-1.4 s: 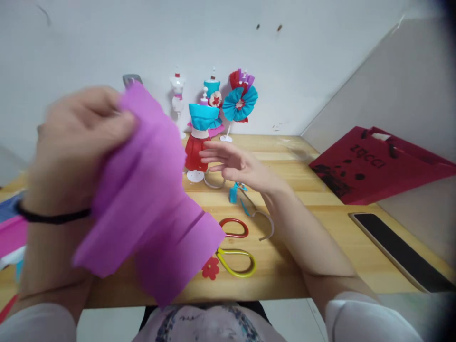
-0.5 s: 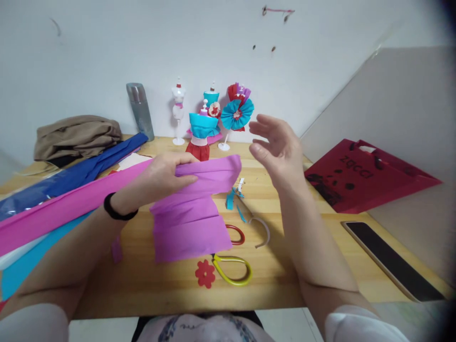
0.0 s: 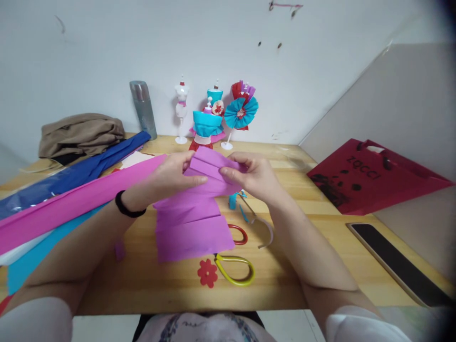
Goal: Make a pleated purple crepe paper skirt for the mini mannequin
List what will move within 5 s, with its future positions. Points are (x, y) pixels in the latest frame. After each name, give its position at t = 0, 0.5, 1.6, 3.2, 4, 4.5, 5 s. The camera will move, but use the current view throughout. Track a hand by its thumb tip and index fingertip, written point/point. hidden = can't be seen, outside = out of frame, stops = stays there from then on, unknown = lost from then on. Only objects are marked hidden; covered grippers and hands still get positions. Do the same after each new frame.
purple crepe paper sheet: (198, 201) (198, 202) (187, 223) (193, 228) (191, 229) (194, 212) (207, 197)
long pink crepe paper pack: (77, 201) (77, 201) (77, 201) (33, 217) (81, 197) stops
right hand: (218, 169)/(225, 176) (226, 165)/(241, 182) (217, 194)/(211, 204) (205, 204)/(192, 193) (208, 196)/(201, 192) (217, 179)/(207, 159) (225, 172)/(216, 142)

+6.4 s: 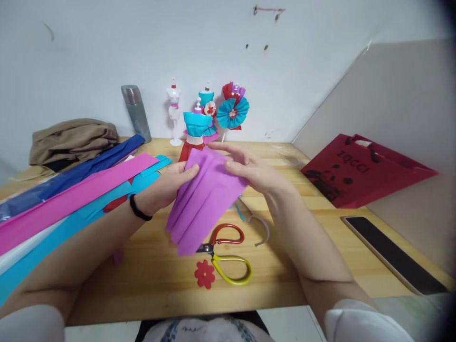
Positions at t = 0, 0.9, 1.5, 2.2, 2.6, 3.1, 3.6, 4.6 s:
purple crepe paper sheet: (205, 198) (201, 182) (206, 184) (204, 206) (202, 193) (202, 207) (206, 203) (199, 184)
left hand: (204, 166)/(209, 171) (196, 183)/(188, 145) (197, 172)/(199, 166) (217, 195)/(213, 163) (213, 192)/(213, 172) (219, 199)/(220, 185) (212, 197)/(219, 177) (216, 192)/(203, 161)
right hand: (218, 166)/(206, 149) (213, 184)/(203, 150) (212, 180)/(211, 178) (205, 183)/(204, 178) (208, 178)/(203, 169) (206, 180)/(203, 173) (206, 172)/(203, 156) (190, 194)/(201, 191)

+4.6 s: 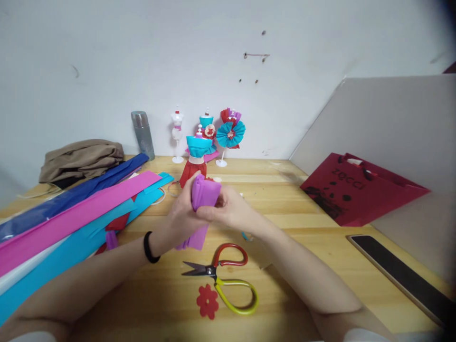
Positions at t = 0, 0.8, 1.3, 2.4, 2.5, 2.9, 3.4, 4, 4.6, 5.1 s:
purple crepe paper sheet: (202, 202) (203, 200) (204, 206) (198, 220) (198, 220) (207, 202) (206, 211) (204, 229) (203, 224) (195, 207)
left hand: (217, 210)/(205, 179) (214, 194)/(208, 192) unknown
right hand: (193, 212)/(203, 209) (207, 203)/(212, 194) (206, 205)/(213, 202) (217, 205)/(220, 199) (215, 204)/(217, 198) (209, 205)/(215, 205) (209, 213)/(199, 205) (208, 195)/(201, 178) (209, 194)/(203, 178) (221, 188)/(221, 193)

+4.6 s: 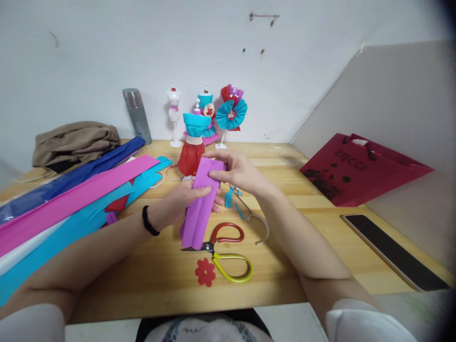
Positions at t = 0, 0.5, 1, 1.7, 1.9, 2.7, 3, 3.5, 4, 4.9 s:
purple crepe paper sheet: (201, 203) (192, 187) (141, 134) (160, 157) (159, 156) (170, 176) (189, 190) (193, 190) (195, 191) (185, 177)
left hand: (218, 188)/(219, 190) (208, 174)/(208, 178) (160, 128)/(166, 135) (177, 147)/(176, 153) (177, 148)/(174, 153) (189, 171)/(183, 179) (206, 183)/(203, 190) (210, 186)/(206, 187) (210, 180)/(209, 185) (201, 170)/(201, 178)
right hand: (206, 173)/(201, 158) (219, 169)/(219, 174) (231, 184)/(226, 188) (222, 186)/(222, 189) (223, 187)/(221, 188) (216, 189)/(217, 190) (201, 185)/(207, 186) (197, 174)/(206, 177) (197, 171)/(206, 177) (223, 236)/(222, 234)

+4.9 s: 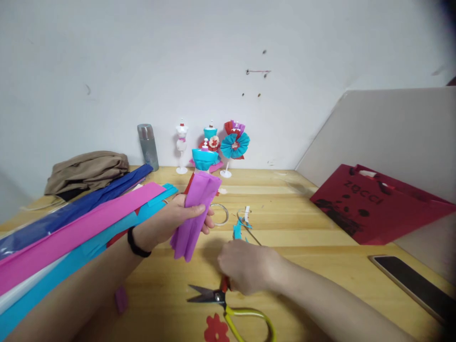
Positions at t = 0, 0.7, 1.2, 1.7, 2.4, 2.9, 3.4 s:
purple crepe paper sheet: (195, 215) (187, 205) (195, 216) (201, 221) (207, 231) (208, 235) (208, 238)
red and yellow handled scissors: (229, 304) (249, 259) (267, 228) (256, 225) (245, 233) stops
left hand: (211, 208)/(211, 215) (203, 198)/(203, 204) (210, 204)/(211, 212) (214, 211)/(216, 212) (222, 225)/(223, 223) (226, 228)/(224, 225) (225, 228)/(225, 229)
right hand: (235, 285)/(233, 281) (241, 262)/(247, 257) (275, 249)/(231, 208) (240, 236)/(232, 218) (228, 244)/(224, 230) unknown

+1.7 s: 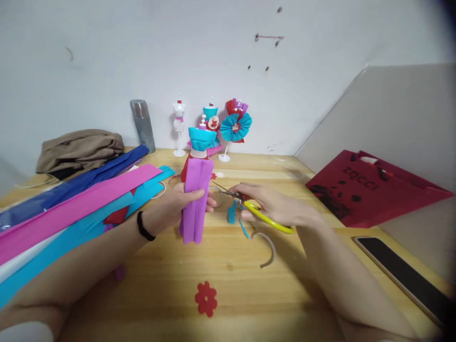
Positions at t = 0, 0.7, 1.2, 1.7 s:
purple crepe paper sheet: (195, 200) (201, 210) (201, 213) (202, 216)
red and yellow handled scissors: (249, 204) (238, 212) stops
left hand: (208, 191)/(210, 192) (216, 204)/(218, 202) (220, 207)/(218, 204) (219, 207)/(219, 208)
right hand: (233, 215)/(226, 198) (221, 222)/(218, 209) unknown

